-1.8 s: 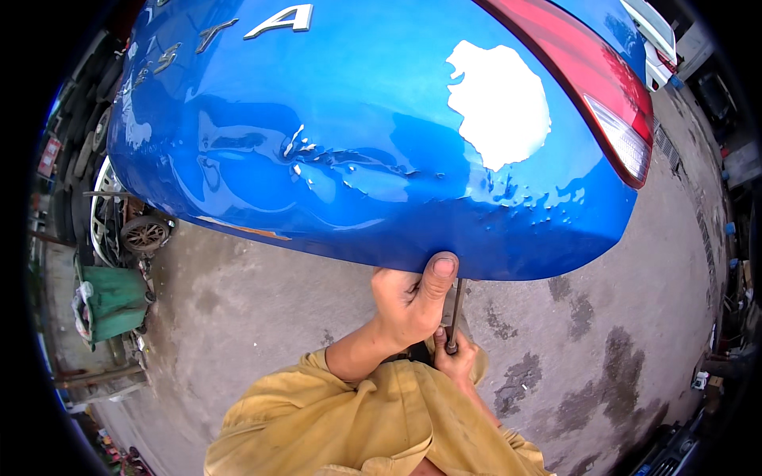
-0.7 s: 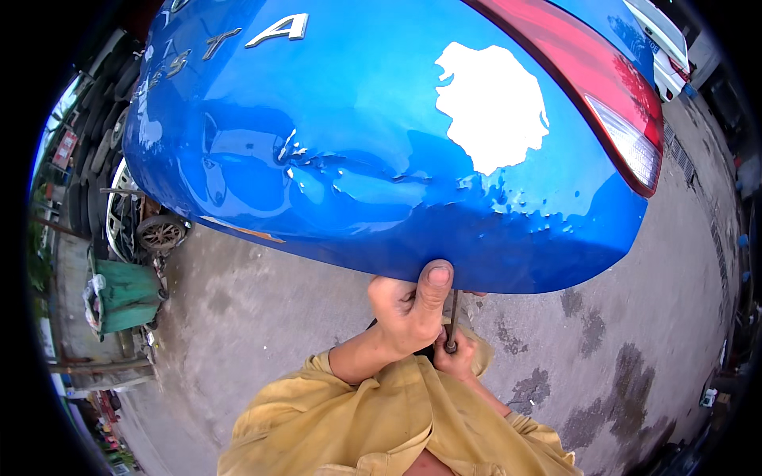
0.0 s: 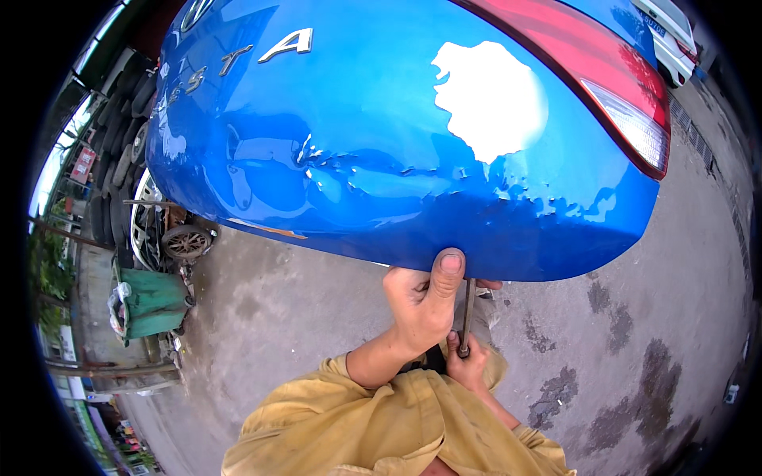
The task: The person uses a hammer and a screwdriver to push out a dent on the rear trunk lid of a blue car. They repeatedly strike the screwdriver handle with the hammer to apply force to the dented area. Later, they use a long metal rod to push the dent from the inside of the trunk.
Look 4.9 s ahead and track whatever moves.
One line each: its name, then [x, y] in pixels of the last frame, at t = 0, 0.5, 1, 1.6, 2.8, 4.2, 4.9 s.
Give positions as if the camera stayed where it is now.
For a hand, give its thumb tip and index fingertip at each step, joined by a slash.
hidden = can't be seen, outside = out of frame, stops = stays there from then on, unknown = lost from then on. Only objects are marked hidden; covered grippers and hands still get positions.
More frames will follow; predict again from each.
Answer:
long metal rod: [468, 315] [474, 304] [535, 312] [525, 301] [507, 293] [513, 289] [518, 284]
blue dented trunk lid: [375, 137] [366, 127] [348, 141] [338, 136] [350, 126] [352, 103] [352, 103]
left hand: [454, 252]/[483, 257] [447, 242]/[485, 253] [478, 254]/[482, 255] [467, 245]/[483, 248] [457, 242]/[491, 246] unknown
right hand: [450, 333]/[454, 340] [455, 335]/[461, 347] [522, 331]/[527, 339] [512, 332]/[518, 340] [492, 330]/[500, 345] [523, 330]/[532, 331] [525, 328]/[537, 335]

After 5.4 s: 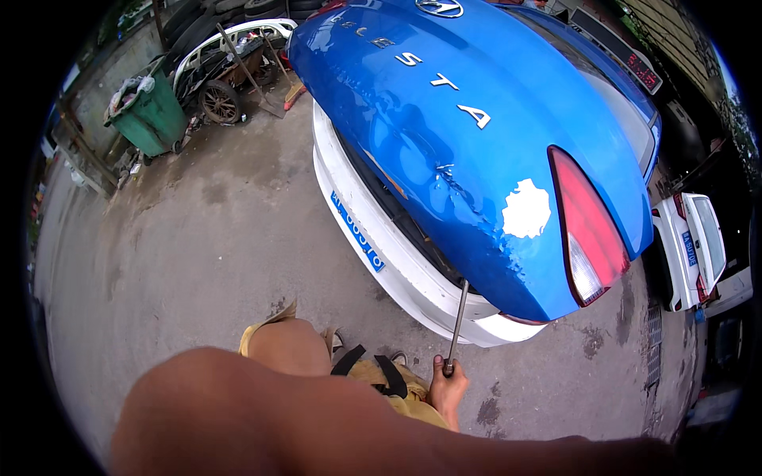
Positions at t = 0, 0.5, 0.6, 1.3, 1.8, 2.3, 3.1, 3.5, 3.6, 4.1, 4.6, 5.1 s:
long metal rod: [457, 325] [450, 325] [453, 326] [485, 324] [487, 327] [472, 332] [481, 335] [474, 327] [474, 328] [473, 332] [473, 329] [470, 326]
left hand: outside outside [284, 465]/[343, 463] [446, 215]/[450, 229] [442, 211]/[452, 227] [431, 205]/[447, 205] [431, 209]/[448, 212] [437, 203]/[455, 212] [436, 201]/[454, 210] [431, 206]/[448, 207] stops
right hand: [438, 358]/[441, 369] [434, 356]/[437, 366] [436, 358]/[439, 367] [478, 356]/[483, 365] [476, 356]/[481, 365] [459, 360]/[468, 372] [467, 347]/[473, 358] [459, 351]/[464, 368] [458, 350]/[463, 366] [459, 346]/[464, 354] stops

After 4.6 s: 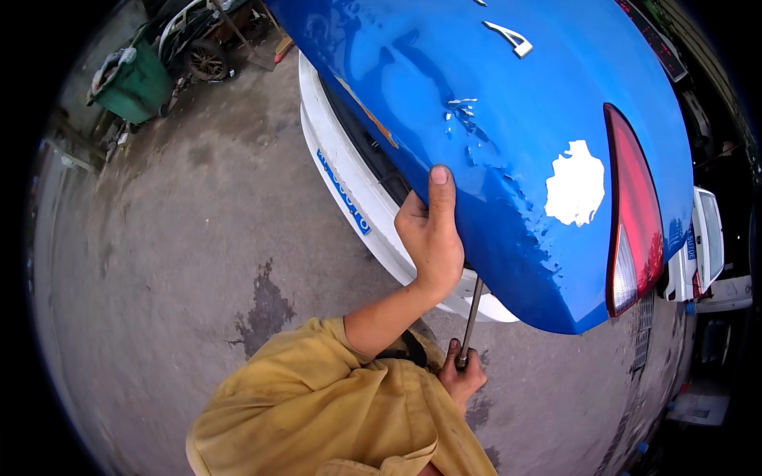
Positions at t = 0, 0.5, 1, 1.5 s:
long metal rod: [472, 320] [468, 316] [460, 319] [454, 310]
left hand: [435, 175]/[453, 181] [428, 174]/[450, 182] [432, 171]/[452, 174] [430, 172]/[448, 166]
right hand: [455, 341]/[458, 359] [452, 340]/[457, 352] [442, 341]/[446, 353] [441, 338]/[445, 349]

